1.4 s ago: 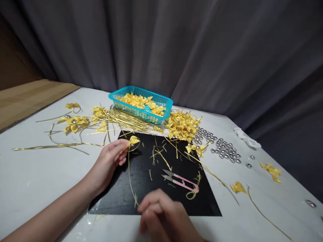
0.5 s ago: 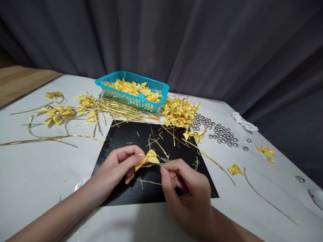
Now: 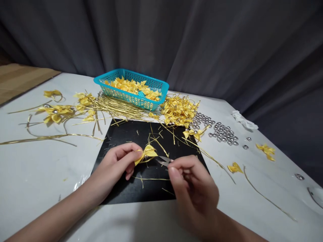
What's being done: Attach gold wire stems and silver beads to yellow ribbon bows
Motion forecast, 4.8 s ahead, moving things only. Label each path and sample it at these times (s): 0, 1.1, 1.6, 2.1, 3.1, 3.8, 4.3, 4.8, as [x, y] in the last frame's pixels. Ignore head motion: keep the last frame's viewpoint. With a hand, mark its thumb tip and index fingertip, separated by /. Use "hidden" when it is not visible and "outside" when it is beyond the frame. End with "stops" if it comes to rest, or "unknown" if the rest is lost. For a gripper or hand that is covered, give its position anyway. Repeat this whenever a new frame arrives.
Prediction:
yellow ribbon bow: [147, 153] [152, 167] [141, 146] [148, 150] [153, 157] [153, 159] [154, 161] [154, 162]
thin gold wire strand: [150, 179] [161, 178] [189, 174] [148, 185] [148, 188] stops
left hand: [144, 150]/[141, 160] [154, 161]/[149, 173] [139, 145]/[137, 154] [145, 149]/[143, 159] [150, 155]/[148, 166] [150, 156]/[148, 168] [153, 159]/[149, 170] [152, 159]/[148, 171]
right hand: [174, 168]/[171, 175] [171, 161]/[167, 167] unknown

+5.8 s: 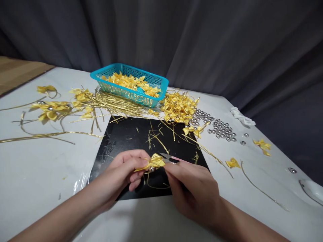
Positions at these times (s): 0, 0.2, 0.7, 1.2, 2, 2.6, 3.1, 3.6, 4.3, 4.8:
yellow ribbon bow: [154, 161] [155, 160] [154, 162] [154, 163] [152, 175] [154, 165] [154, 167] [154, 164] [152, 164] [153, 158]
thin gold wire strand: [152, 186] [155, 178] [155, 180] [156, 180] [151, 164] [152, 181] [150, 182] [149, 178] [149, 184] [148, 183]
left hand: [153, 160]/[146, 170] [152, 158]/[147, 169] [153, 161]/[148, 170] [154, 162]/[149, 171] [150, 171]/[147, 178] [154, 165]/[146, 173] [154, 168]/[147, 178] [154, 164]/[147, 174] [156, 164]/[146, 175] [151, 157]/[144, 168]
right hand: [172, 175]/[162, 174] [175, 172]/[163, 168] [171, 173]/[159, 169] [170, 177]/[157, 172] [174, 197]/[158, 182] [171, 176]/[158, 175] [171, 180]/[157, 177] [167, 175]/[156, 172] [163, 172]/[153, 175] [166, 168]/[158, 167]

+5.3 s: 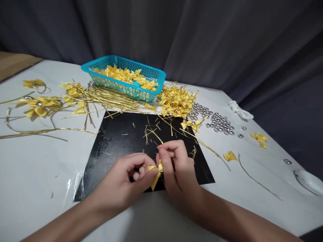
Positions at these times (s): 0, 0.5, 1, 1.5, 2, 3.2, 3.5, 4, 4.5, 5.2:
yellow ribbon bow: [156, 173] [156, 182] [154, 182] [156, 180] [155, 183] [147, 147] [153, 156] [154, 158] [154, 158] [155, 161]
thin gold wire strand: hidden hidden hidden hidden hidden [162, 173] [160, 172] [151, 178] [148, 178] [148, 179]
left hand: [161, 170]/[152, 182] [161, 179]/[152, 186] [162, 180]/[153, 184] [161, 175]/[157, 186] [161, 181]/[156, 187] [148, 149]/[146, 155] [156, 157]/[152, 165] [161, 163]/[156, 169] [156, 160]/[152, 171] [159, 167]/[154, 170]
right hand: [162, 151]/[159, 151] [157, 155]/[153, 156] [157, 157]/[153, 156] [160, 156]/[158, 155] [160, 156]/[157, 154] [213, 148]/[211, 164] [172, 159]/[170, 168] [157, 164]/[156, 171] [160, 170]/[156, 179] [162, 181]/[153, 184]

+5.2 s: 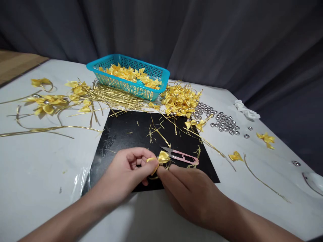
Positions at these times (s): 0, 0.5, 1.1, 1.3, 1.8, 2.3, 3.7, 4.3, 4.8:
yellow ribbon bow: [160, 159] [154, 146] [158, 151] [161, 156] [160, 156] [160, 157] [160, 160] stops
thin gold wire strand: [154, 177] [162, 167] [160, 171] [160, 178] [159, 178] [159, 181] [158, 182] [160, 183] [158, 181]
left hand: [165, 165]/[159, 168] [153, 147]/[152, 156] [157, 153]/[156, 161] [160, 157]/[159, 168] [160, 155]/[158, 166] [160, 157]/[157, 168] [159, 160]/[155, 171] [161, 163]/[156, 173] [161, 162]/[156, 172]
right hand: [167, 179]/[158, 182] [201, 149]/[188, 147] [180, 155]/[172, 156] [184, 158]/[169, 155] [174, 166]/[168, 170] [176, 168]/[167, 168] [172, 171]/[172, 182] [171, 170]/[162, 169] [169, 172]/[161, 177]

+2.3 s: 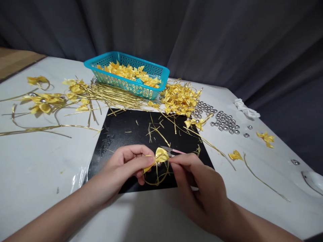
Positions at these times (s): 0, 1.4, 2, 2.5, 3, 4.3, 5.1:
yellow ribbon bow: [159, 157] [159, 160] [159, 161] [159, 160] [158, 159] [153, 171] [155, 156]
thin gold wire strand: [158, 182] [157, 182] [159, 184] [157, 181] [157, 181] [157, 181] [155, 176]
left hand: [159, 157]/[156, 168] [158, 159]/[154, 171] [160, 163]/[155, 173] [160, 162]/[155, 172] [159, 160]/[151, 172] [167, 168]/[158, 174] [156, 155]/[151, 162]
right hand: [176, 168]/[166, 168] [172, 171]/[171, 182] [171, 170]/[161, 170] [168, 172]/[160, 177] [171, 170]/[167, 169] [160, 162]/[156, 166] [150, 138]/[149, 144]

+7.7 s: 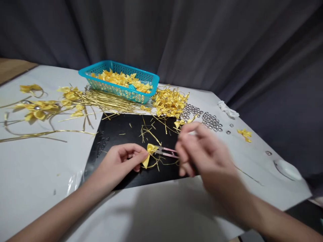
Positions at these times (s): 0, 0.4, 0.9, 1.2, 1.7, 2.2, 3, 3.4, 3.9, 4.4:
thin gold wire strand: [164, 161] [158, 156] [157, 158] [157, 158] [156, 155] [155, 156] [152, 154] [153, 155] stops
left hand: [154, 154]/[149, 160] [148, 152]/[150, 156] [150, 154]/[150, 156] [147, 150]/[148, 155] [147, 151]/[150, 155] [148, 151]/[148, 158] [145, 149]/[144, 153] [147, 148]/[146, 154] [147, 149]/[147, 155] [147, 152]/[146, 155]
right hand: [174, 139]/[166, 142] [163, 158]/[160, 162] [165, 156]/[162, 162] [164, 158]/[162, 162] [163, 157]/[161, 162] [161, 159]/[158, 163] [158, 159]/[154, 161] stops

